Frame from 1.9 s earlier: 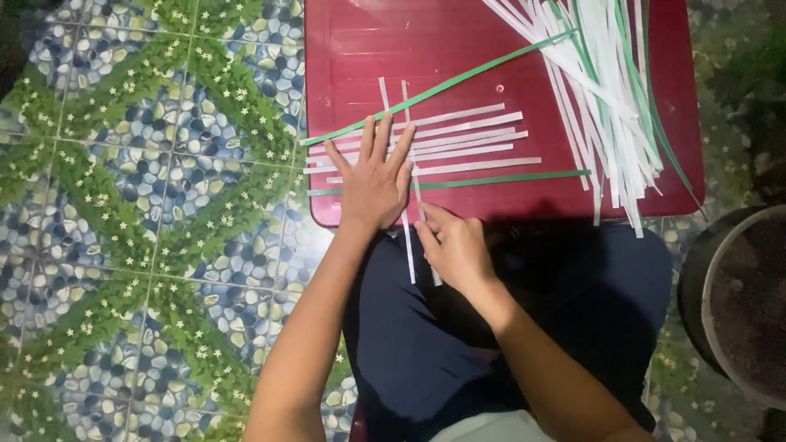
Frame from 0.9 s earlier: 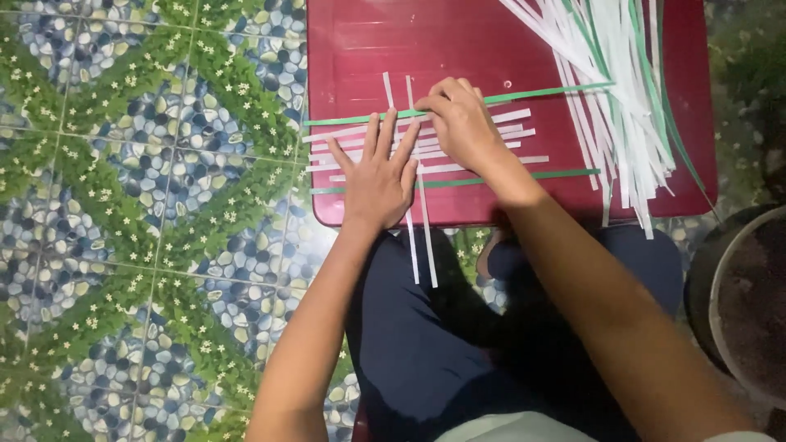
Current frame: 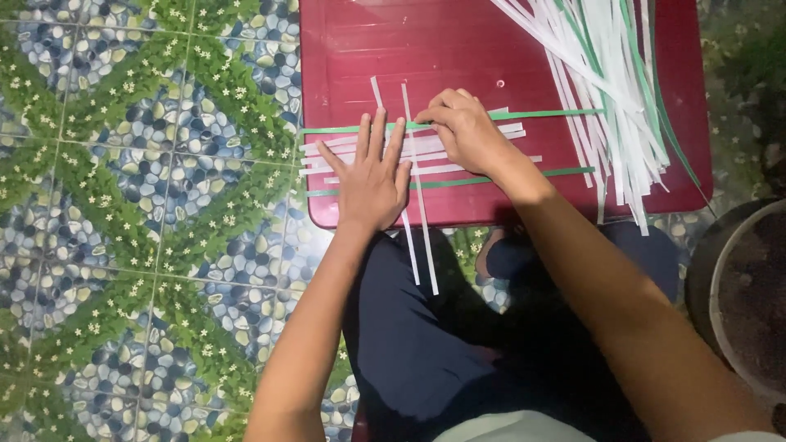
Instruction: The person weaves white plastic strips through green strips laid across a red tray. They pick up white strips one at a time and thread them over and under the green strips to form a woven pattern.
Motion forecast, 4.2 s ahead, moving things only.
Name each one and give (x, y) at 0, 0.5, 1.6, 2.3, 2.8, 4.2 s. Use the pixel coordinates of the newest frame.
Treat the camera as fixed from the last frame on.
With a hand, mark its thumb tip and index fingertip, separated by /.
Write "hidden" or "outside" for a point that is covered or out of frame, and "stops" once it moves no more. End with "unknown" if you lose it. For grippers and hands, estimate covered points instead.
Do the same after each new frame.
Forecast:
green plastic strip: (450, 183) (450, 183) (449, 173) (446, 169) stops
right hand: (436, 122)/(423, 122) (410, 175)/(410, 128) (419, 183)/(405, 134) (420, 175)/(405, 136) (420, 176)/(408, 133) (412, 178)/(415, 92)

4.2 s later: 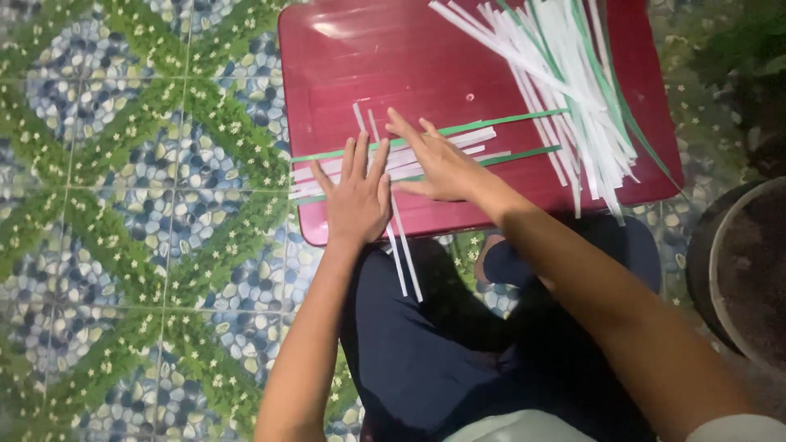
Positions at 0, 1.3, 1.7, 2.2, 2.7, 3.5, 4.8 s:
white plastic strip: hidden (612, 74) (669, 150) (680, 206) (693, 232) (529, 269) (511, 278)
right hand: (395, 192)/(389, 113) (626, 97)/(631, 89) (762, 204)/(763, 187) outside (754, 157)/(746, 149) (501, 182)/(502, 179) (480, 199)/(479, 192)

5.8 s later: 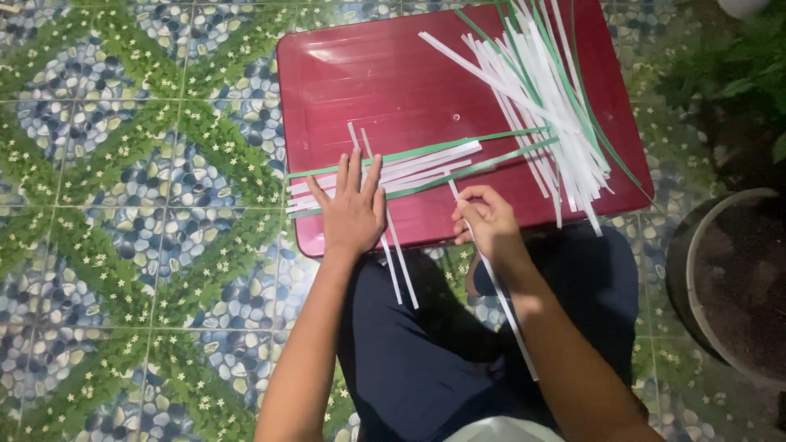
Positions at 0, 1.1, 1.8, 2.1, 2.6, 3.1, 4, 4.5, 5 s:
white plastic strip: (495, 277) (467, 273) (456, 270) (455, 273) (445, 270) (446, 264) (443, 259) stops
right hand: (462, 204)/(459, 197) (441, 202)/(438, 195) (429, 202)/(424, 197) (422, 204)/(420, 205) (428, 193)/(432, 198) (431, 202)/(435, 196) (441, 175)/(448, 155) (453, 163)/(464, 155) (454, 158)/(465, 136)

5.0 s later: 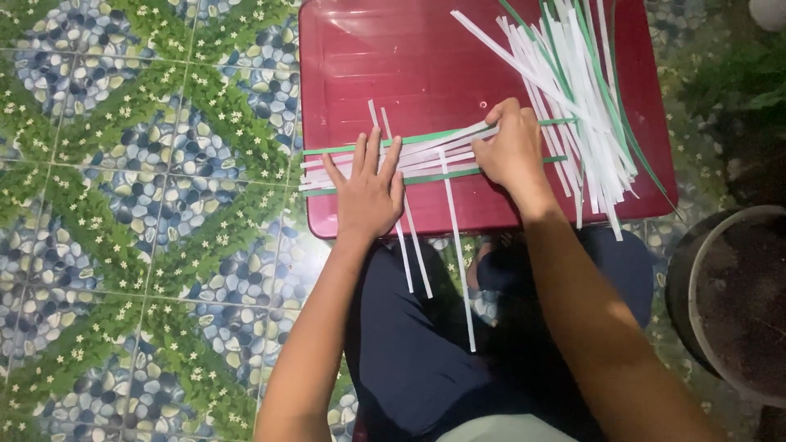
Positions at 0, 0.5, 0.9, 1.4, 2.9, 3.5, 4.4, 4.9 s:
white plastic strip: (458, 249) (458, 249) (458, 249) (458, 249) (458, 249) (455, 242) (472, 241) (453, 247)
right hand: (478, 146)/(493, 124) (469, 151)/(488, 136) (445, 159)/(488, 130) (439, 160)/(485, 137) (468, 165)/(505, 119) (443, 250)/(452, 259) (467, 234)/(461, 245) (455, 241)/(451, 252)

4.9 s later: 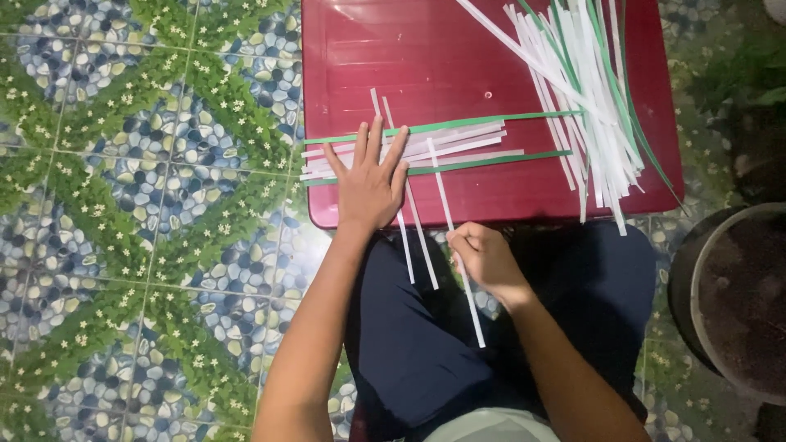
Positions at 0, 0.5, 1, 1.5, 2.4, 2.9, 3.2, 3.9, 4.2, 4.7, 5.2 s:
left hand: (405, 163)/(407, 129) (464, 165)/(479, 124) (449, 187)/(436, 142) (444, 184)/(438, 145) (444, 186)/(438, 146) (445, 185)/(439, 146) (444, 186)/(439, 145) (446, 186)/(444, 145) stops
right hand: (456, 235)/(451, 246) (453, 236)/(448, 247) (461, 228)/(470, 232) (487, 139)/(503, 124) (499, 128)/(502, 121) (495, 126)/(512, 103) (494, 128)/(502, 112) (475, 139)/(466, 131) (472, 138)/(463, 131) (463, 144)/(461, 134) (459, 139)/(460, 129)

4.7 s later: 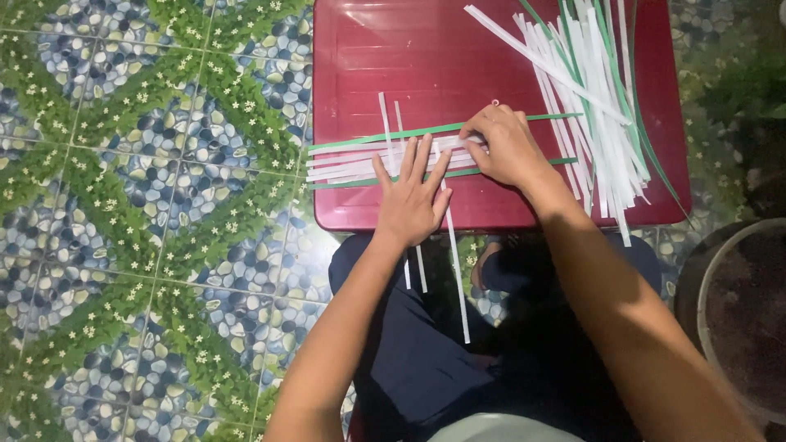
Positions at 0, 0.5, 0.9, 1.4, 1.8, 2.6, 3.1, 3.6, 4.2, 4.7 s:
right hand: (468, 148)/(466, 137) (465, 142)/(466, 132) (464, 146)/(463, 134) (465, 139)/(465, 127) (464, 146)/(456, 137) (465, 146)/(458, 126) (462, 144)/(458, 129) (468, 153)/(458, 152) (462, 147)/(460, 133) (461, 142)/(461, 134)

